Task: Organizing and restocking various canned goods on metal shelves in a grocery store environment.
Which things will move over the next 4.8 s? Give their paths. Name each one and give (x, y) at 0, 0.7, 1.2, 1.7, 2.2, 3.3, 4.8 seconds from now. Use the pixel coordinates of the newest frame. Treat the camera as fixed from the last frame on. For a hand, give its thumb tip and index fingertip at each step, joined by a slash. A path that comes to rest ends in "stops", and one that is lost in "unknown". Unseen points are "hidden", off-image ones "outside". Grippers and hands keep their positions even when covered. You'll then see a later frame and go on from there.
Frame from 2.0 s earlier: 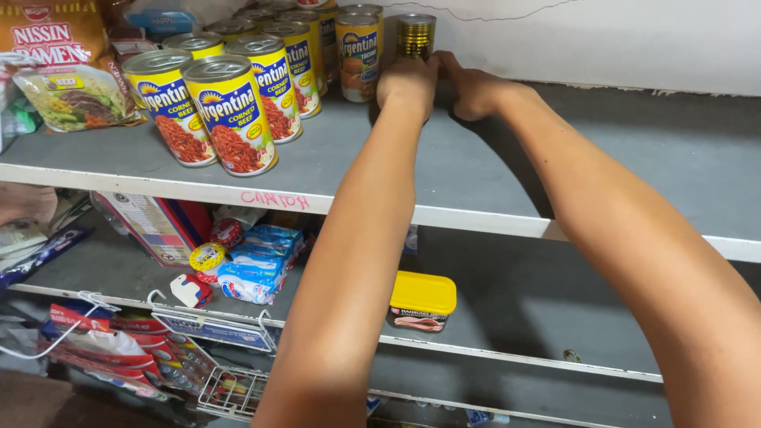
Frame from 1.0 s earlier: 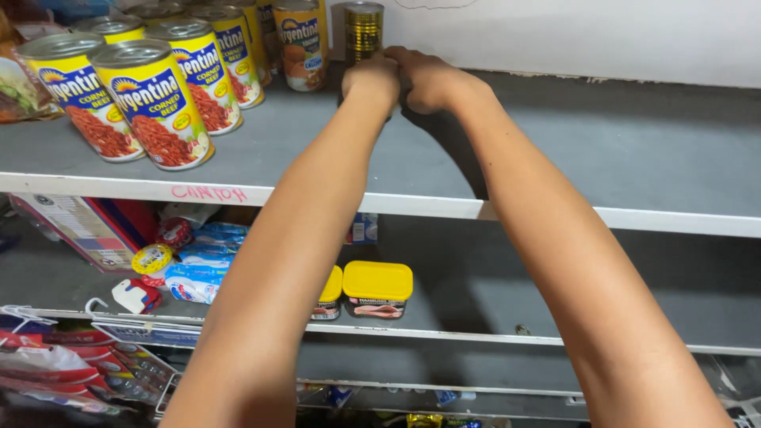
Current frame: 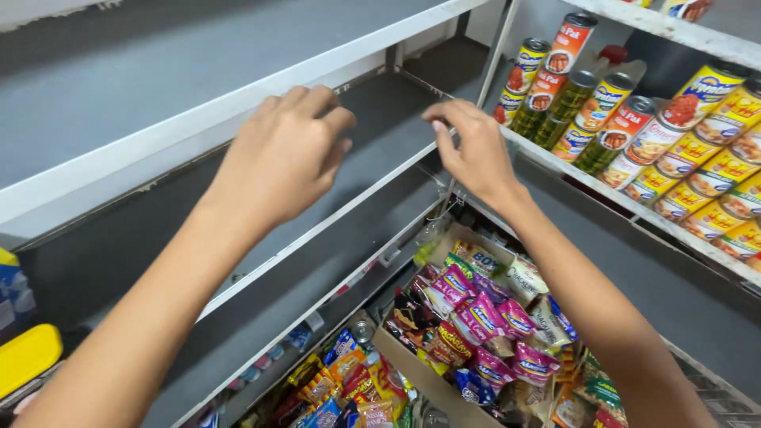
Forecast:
gold can with black print: (573, 95) (573, 95) (562, 98) (565, 101) (543, 107) outside outside
left hand: (342, 146)/(342, 128) (541, 144)/(543, 127) (517, 159)/(516, 147) (514, 161)/(512, 149) (507, 145)/(502, 110) outside outside
right hand: (437, 125)/(431, 119) (576, 93)/(581, 79) (555, 102)/(576, 81) (558, 107)/(579, 88) (537, 114)/(555, 91) outside outside

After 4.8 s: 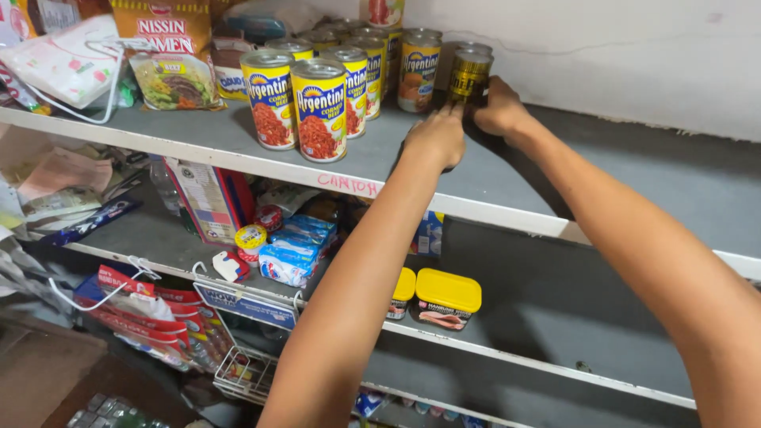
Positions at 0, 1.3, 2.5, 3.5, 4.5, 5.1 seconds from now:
gold can with black print: (468, 81) (495, 103) stops
left hand: (451, 135)/(456, 103) (447, 123)/(454, 114) outside outside outside outside
right hand: (468, 108)/(483, 88) (500, 119)/(519, 74) outside outside outside outside

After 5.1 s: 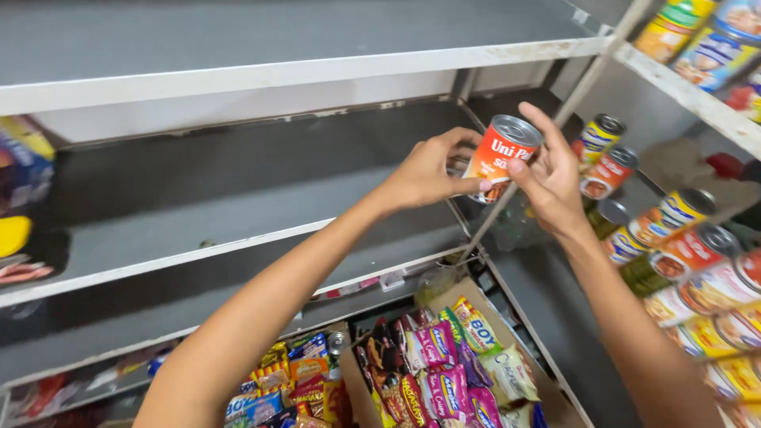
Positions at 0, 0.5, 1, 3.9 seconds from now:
red Uni-Pak squid can: (502, 157) (249, 106) outside outside
left hand: (490, 187)/(484, 144) (269, 164)/(222, 83) outside outside
right hand: (511, 162)/(524, 110) (255, 119)/(268, 32) outside outside

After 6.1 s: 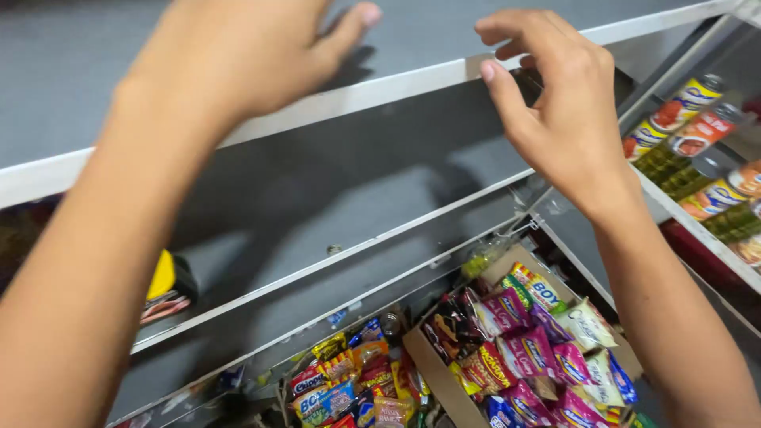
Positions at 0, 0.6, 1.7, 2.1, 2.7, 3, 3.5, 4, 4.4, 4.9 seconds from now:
red Uni-Pak squid can: (704, 131) (704, 131) (694, 134) (691, 124) (606, 147) (448, 75) (91, 15) outside outside outside
right hand: (494, 65)/(488, 33) (721, 124)/(738, 102) (688, 140)/(708, 126) (698, 128)/(699, 89) (598, 173)/(624, 62) (447, 129)/outside (95, 14)/outside outside outside outside

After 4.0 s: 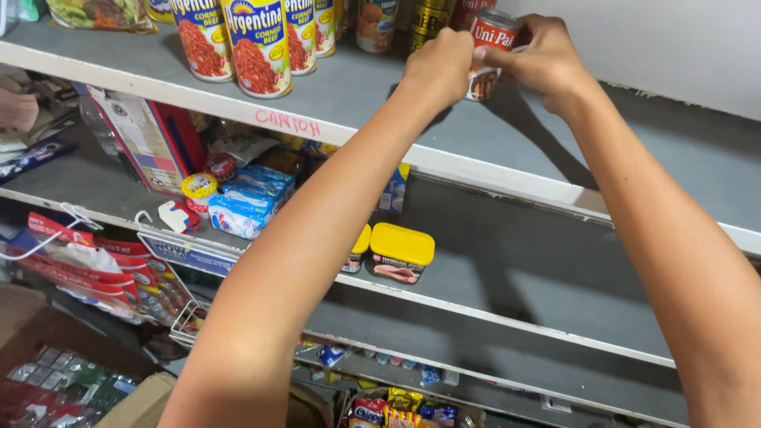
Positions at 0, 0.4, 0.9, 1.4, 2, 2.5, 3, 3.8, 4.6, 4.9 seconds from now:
red Uni-Pak squid can: (487, 55) (485, 43) (469, 56) (466, 62) (489, 39) stops
left hand: (465, 77)/(460, 60) (443, 82)/(456, 74) (436, 86)/(474, 76) (433, 84)/(477, 69) (437, 56)/(439, 53) (672, 183)/(691, 154) outside outside outside outside
right hand: (478, 55)/(493, 38) (471, 47)/(489, 39) (470, 56)/(481, 49) (469, 50)/(467, 59) (524, 72)/(534, 62) (720, 215)/(756, 176) outside outside outside outside

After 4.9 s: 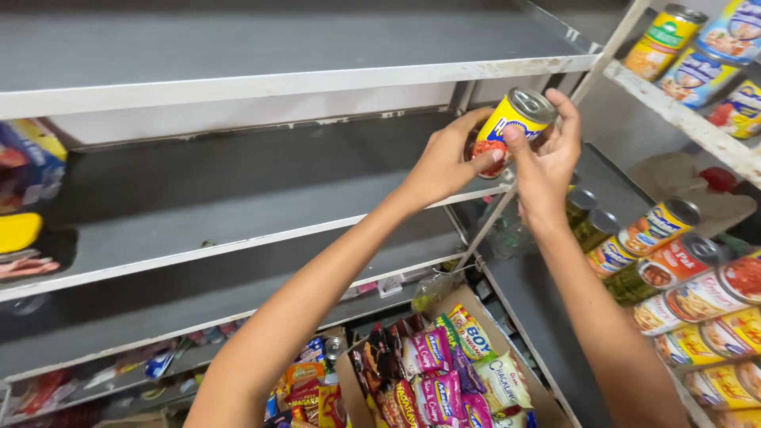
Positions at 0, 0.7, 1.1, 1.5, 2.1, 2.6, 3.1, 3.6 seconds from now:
yellow Argentina corned beef can: (509, 133) (99, 91) outside outside outside outside outside outside
left hand: (500, 157)/(492, 109) (135, 148)/(46, 69) outside outside outside outside outside outside
right hand: (506, 128)/(551, 91) (46, 93)/outside outside outside outside outside outside outside

